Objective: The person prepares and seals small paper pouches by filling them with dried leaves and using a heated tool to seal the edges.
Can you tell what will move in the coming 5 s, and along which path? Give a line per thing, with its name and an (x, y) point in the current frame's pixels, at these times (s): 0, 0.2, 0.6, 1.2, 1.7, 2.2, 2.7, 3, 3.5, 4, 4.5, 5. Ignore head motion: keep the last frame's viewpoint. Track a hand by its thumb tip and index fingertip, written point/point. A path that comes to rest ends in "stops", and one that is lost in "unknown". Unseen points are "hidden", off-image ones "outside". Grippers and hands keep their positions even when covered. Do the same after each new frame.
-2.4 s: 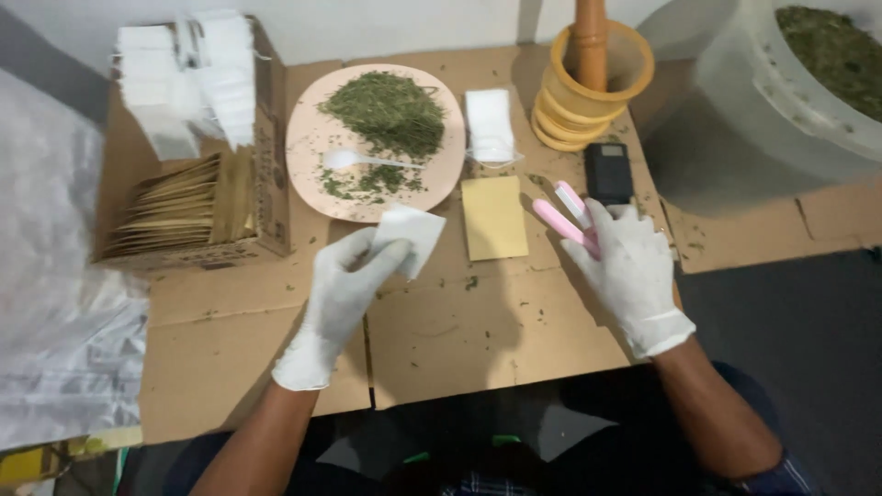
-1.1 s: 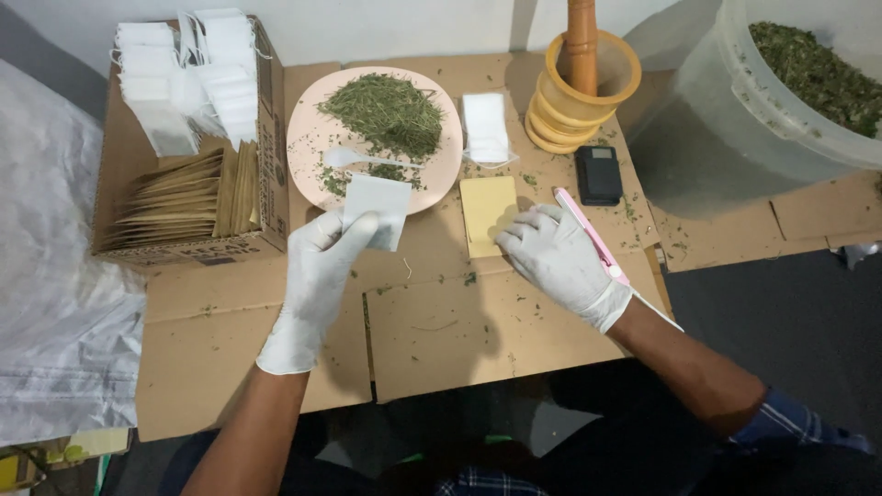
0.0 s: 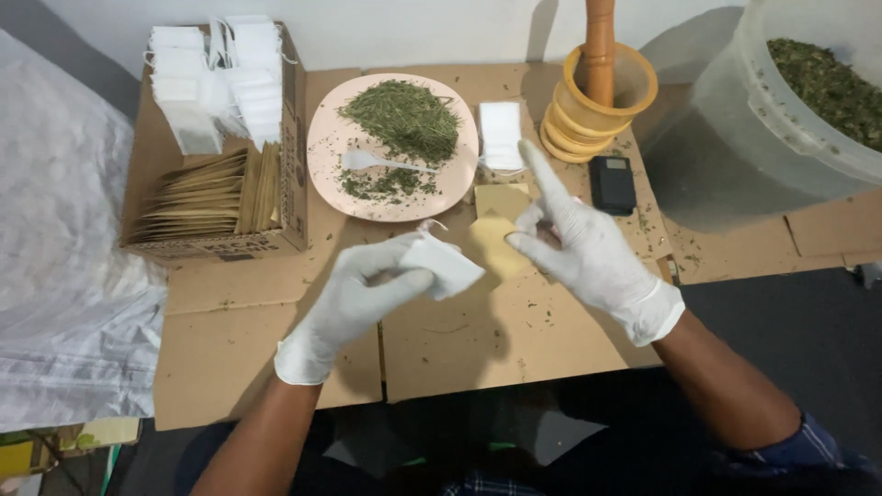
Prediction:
white filled tea bag: (441, 266) (460, 288) (454, 273) (445, 263) (513, 201) (464, 312) (465, 293) (460, 299) (462, 299) (449, 301) hidden hidden
brown paper pouch: (493, 249) (451, 276) (434, 293) (428, 262) (414, 262) (429, 267) (431, 261) (414, 243) (438, 266) (437, 265) (445, 277) (452, 282)
left hand: (442, 277)/(446, 264) (453, 296)/(461, 288) (446, 285)/(452, 285) (440, 274)/(449, 275) (411, 242)/(420, 265) (429, 268)/(403, 301) (444, 261)/(416, 268) (433, 252)/(420, 262) (423, 261)/(415, 270) (442, 280)/(429, 264) (455, 315)/(464, 227) (458, 322)/(471, 235)
right hand: (511, 242)/(526, 144) (479, 263)/(482, 175) (496, 232)/(491, 154) (455, 266)/(451, 238) (530, 208)/(516, 192) (454, 284)/(450, 275) (453, 258)/(468, 264) (445, 266)/(458, 267) (447, 259)/(453, 271) (449, 276)/(455, 274) (460, 282)/(470, 285) (468, 293)/(465, 280)

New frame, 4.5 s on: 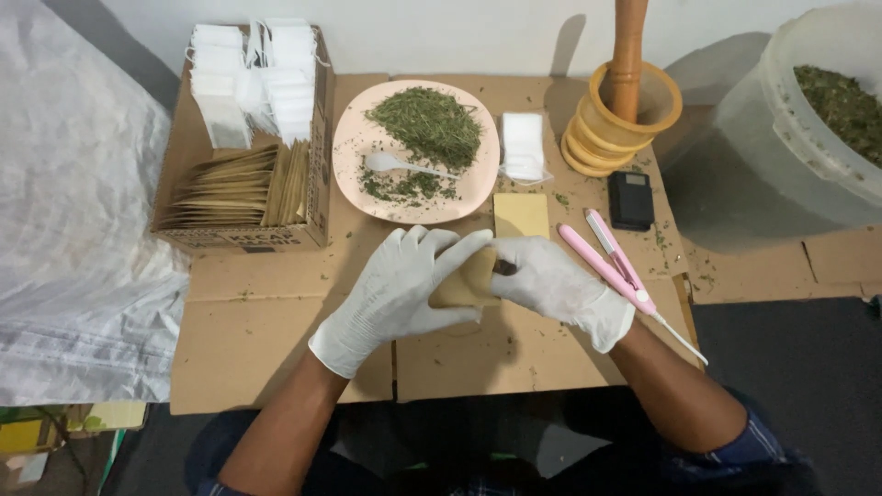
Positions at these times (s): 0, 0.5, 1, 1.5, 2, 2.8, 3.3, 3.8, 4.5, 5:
white filled tea bag: hidden hidden hidden (522, 229) (518, 254) (502, 234) (494, 232) (492, 232) (479, 228) (469, 232)
brown paper pouch: (466, 280) (472, 286) (474, 290) (457, 258) (462, 266) (458, 259) (456, 256) (455, 251) (451, 248) (446, 249)
left hand: (474, 318)/(489, 231) (477, 325)/(495, 240) (479, 324)/(495, 242) (468, 300)/(460, 222) (477, 308)/(469, 222) (478, 308)/(458, 214) (481, 302)/(453, 210) (477, 283)/(448, 203) (473, 272)/(444, 201) (468, 268)/(442, 206)
right hand: (481, 286)/(490, 289) (487, 297)/(484, 284) (493, 288)/(468, 269) (524, 233)/(520, 212) (531, 242)/(528, 232) (502, 238)/(506, 206) (494, 235)/(500, 204) (481, 240)/(482, 216) (486, 241)/(477, 228) (475, 262)/(465, 237)

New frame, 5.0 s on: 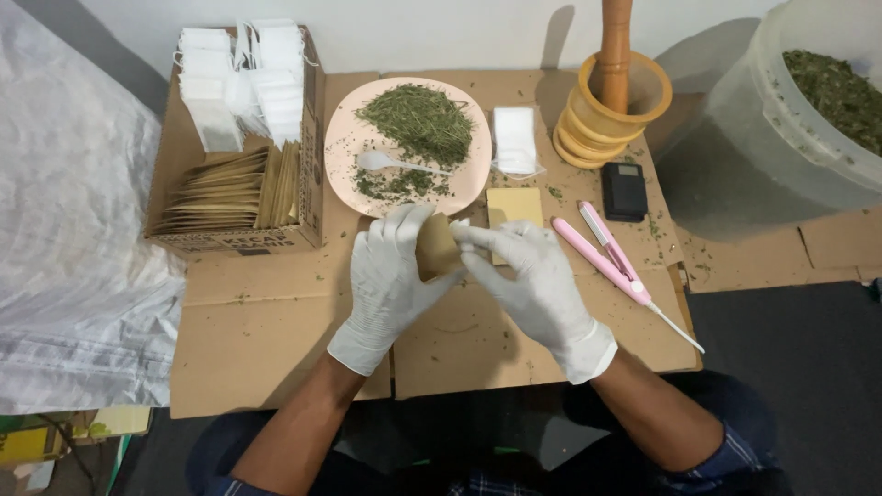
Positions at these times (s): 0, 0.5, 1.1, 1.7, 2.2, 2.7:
brown paper pouch: (438, 247) (443, 248) (447, 242) (464, 253) (471, 261) (468, 248)
left hand: (461, 265)/(432, 203) (452, 266)/(437, 209) (445, 262)/(423, 176) (410, 228)/(430, 244) (480, 260)/(470, 220) (442, 247)/(453, 256)
right hand: (467, 258)/(455, 234) (445, 271)/(454, 243) (461, 252)/(470, 262) (456, 283)/(430, 249) (460, 300)/(436, 260) (485, 274)/(455, 246)

